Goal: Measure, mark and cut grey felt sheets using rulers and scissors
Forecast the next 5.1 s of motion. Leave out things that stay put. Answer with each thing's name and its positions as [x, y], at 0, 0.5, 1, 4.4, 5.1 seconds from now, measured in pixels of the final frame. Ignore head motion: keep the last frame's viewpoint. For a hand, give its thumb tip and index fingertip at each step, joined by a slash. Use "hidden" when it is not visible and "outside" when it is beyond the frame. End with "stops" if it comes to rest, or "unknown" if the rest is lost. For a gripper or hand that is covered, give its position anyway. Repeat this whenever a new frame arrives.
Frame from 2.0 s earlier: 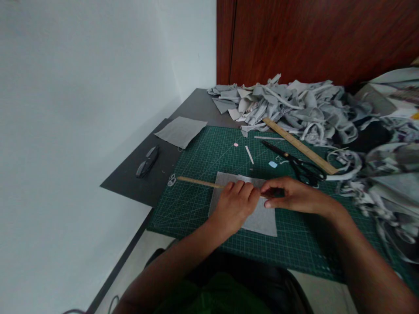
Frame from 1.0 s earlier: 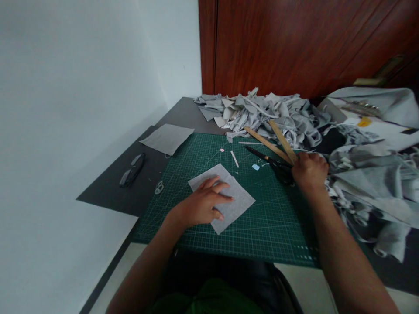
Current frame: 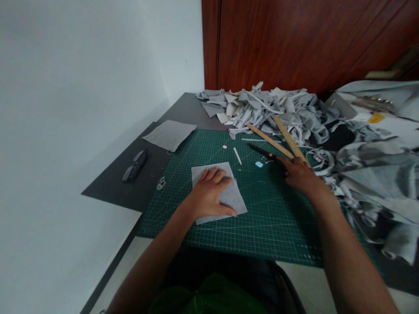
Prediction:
black scissors: [275, 158] [273, 160] [270, 157] hidden [253, 283]
left hand: [236, 219]/[234, 182] [232, 194]/[228, 177] [236, 211]/[232, 178] [238, 203]/[236, 184] [235, 204]/[235, 181]
right hand: [288, 173]/[278, 158] [277, 173]/[279, 160] [273, 153]/[274, 159] unknown

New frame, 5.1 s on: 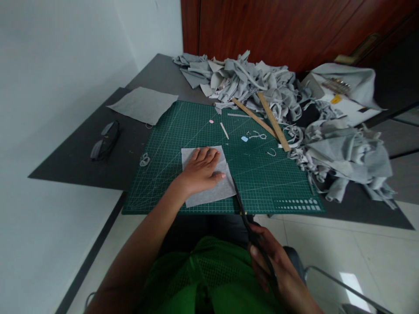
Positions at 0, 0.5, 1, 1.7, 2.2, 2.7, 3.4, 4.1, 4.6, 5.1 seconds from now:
square grey felt sheet: [208, 177] [208, 177] [208, 177] [211, 189] [210, 193] [211, 194] [211, 194] [213, 202] stops
black scissors: [248, 227] [248, 226] [248, 227] [253, 235] [251, 232] [248, 230] [250, 233] [252, 237] [248, 230] [248, 230]
left hand: [223, 175]/[221, 155] [223, 175]/[219, 154] [223, 175]/[219, 154] [229, 189]/[223, 165] [217, 177]/[222, 168] [218, 179]/[222, 169] [218, 179]/[222, 168] [221, 188]/[224, 174] stops
right hand: [251, 244]/[247, 230] [251, 246]/[247, 229] [252, 248]/[247, 229] [266, 262]/[256, 247] unknown

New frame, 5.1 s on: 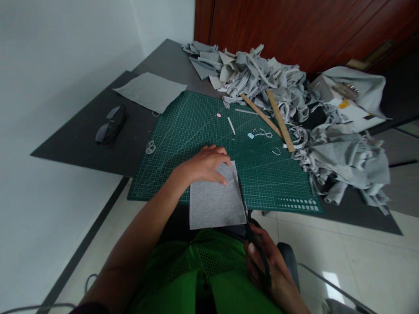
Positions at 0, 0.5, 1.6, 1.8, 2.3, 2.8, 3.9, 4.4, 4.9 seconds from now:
black scissors: [249, 223] [249, 223] [248, 215] [248, 213] [246, 214] [247, 214] [246, 207] stops
right hand: [251, 243]/[248, 230] [250, 244]/[247, 230] [252, 231]/[250, 223] [250, 227]/[248, 218] [246, 227]/[245, 218] [246, 229]/[245, 218] [252, 220]/[250, 217] [246, 215]/[245, 211] [245, 216]/[245, 212]

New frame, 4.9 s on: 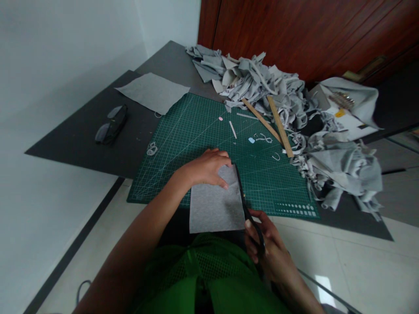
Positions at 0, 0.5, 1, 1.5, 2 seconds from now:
black scissors: [246, 209] [249, 204] [271, 215] [285, 216] [266, 218]
thin grey felt strip: hidden hidden [259, 187] [269, 184] [274, 179]
left hand: [225, 187]/[230, 171] [225, 183]/[227, 166] [223, 178]/[219, 167] [223, 175]/[221, 167] [223, 163]/[220, 163]
right hand: [247, 221]/[245, 216] [256, 213]/[254, 210] [284, 235]/[277, 226] [292, 236]/[289, 230] [276, 235]/[272, 231]

